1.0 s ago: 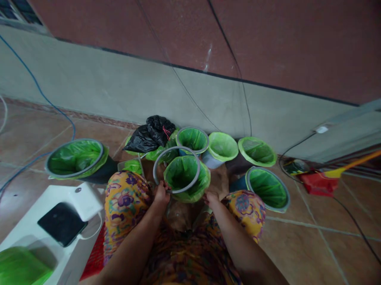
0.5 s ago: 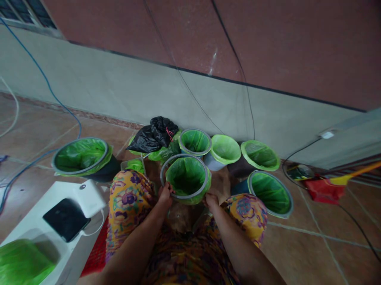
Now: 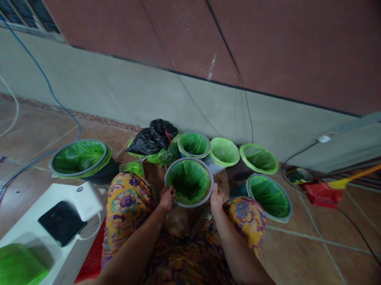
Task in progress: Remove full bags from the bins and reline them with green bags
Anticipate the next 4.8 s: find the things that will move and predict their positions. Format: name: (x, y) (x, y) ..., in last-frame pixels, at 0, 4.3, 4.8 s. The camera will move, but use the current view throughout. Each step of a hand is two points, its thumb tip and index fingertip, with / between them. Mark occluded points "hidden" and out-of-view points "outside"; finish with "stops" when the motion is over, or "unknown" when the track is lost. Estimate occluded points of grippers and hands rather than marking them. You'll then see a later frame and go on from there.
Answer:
right hand: (216, 184)/(210, 188) (200, 158)/(199, 161) (194, 165)/(193, 164)

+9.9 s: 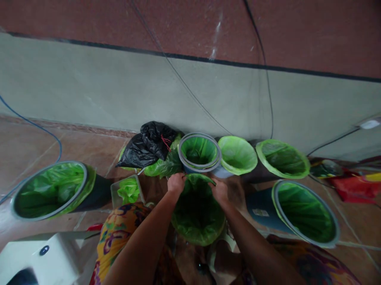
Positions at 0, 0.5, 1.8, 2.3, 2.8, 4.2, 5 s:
small bin lined with a green bag: (198, 209) (197, 206) (196, 201) (197, 203) (202, 202) (195, 200) (196, 202)
left hand: (184, 179)/(184, 180) (181, 183)/(175, 175) (185, 235)/(189, 229) (170, 225)/(169, 217) (172, 224)/(172, 221) (191, 240)/(198, 228) unknown
right hand: (210, 183)/(210, 181) (231, 192)/(230, 190) unknown

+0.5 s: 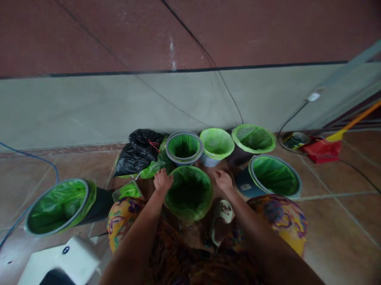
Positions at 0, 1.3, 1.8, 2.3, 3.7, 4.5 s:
left hand: (172, 177)/(166, 171) (183, 218)/(187, 214) (168, 212)/(167, 206) (170, 212)/(170, 209) (188, 221)/(193, 211) unknown

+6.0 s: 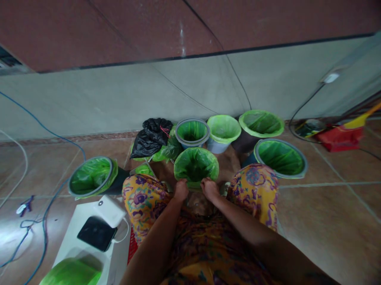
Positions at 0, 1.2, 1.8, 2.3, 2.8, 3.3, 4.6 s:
left hand: (184, 185)/(187, 182) (194, 192)/(195, 189) (185, 192)/(188, 189) (190, 194)/(191, 191) (185, 191)/(187, 189) (185, 191)/(189, 182) (191, 190)/(194, 189)
right hand: (202, 185)/(202, 184) (206, 183)/(202, 185) (203, 189)/(199, 189) (200, 188)/(198, 190) (199, 190)/(196, 190) (205, 189)/(200, 187) (199, 190)/(198, 190)

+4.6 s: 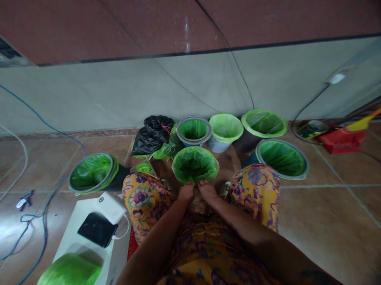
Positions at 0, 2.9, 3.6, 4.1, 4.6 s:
left hand: (191, 189)/(194, 188) (183, 186)/(186, 181) (185, 181)/(187, 179) (191, 190)/(194, 189) (192, 190)/(194, 189)

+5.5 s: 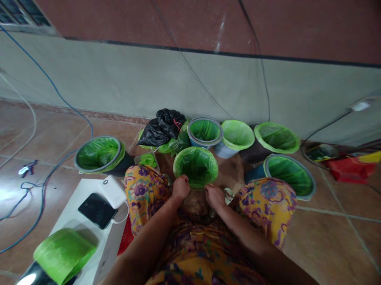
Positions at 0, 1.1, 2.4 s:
left hand: (186, 183)/(188, 182) (197, 197)/(204, 184) (189, 185)/(192, 184)
right hand: (209, 191)/(204, 191) (214, 183)/(209, 180) unknown

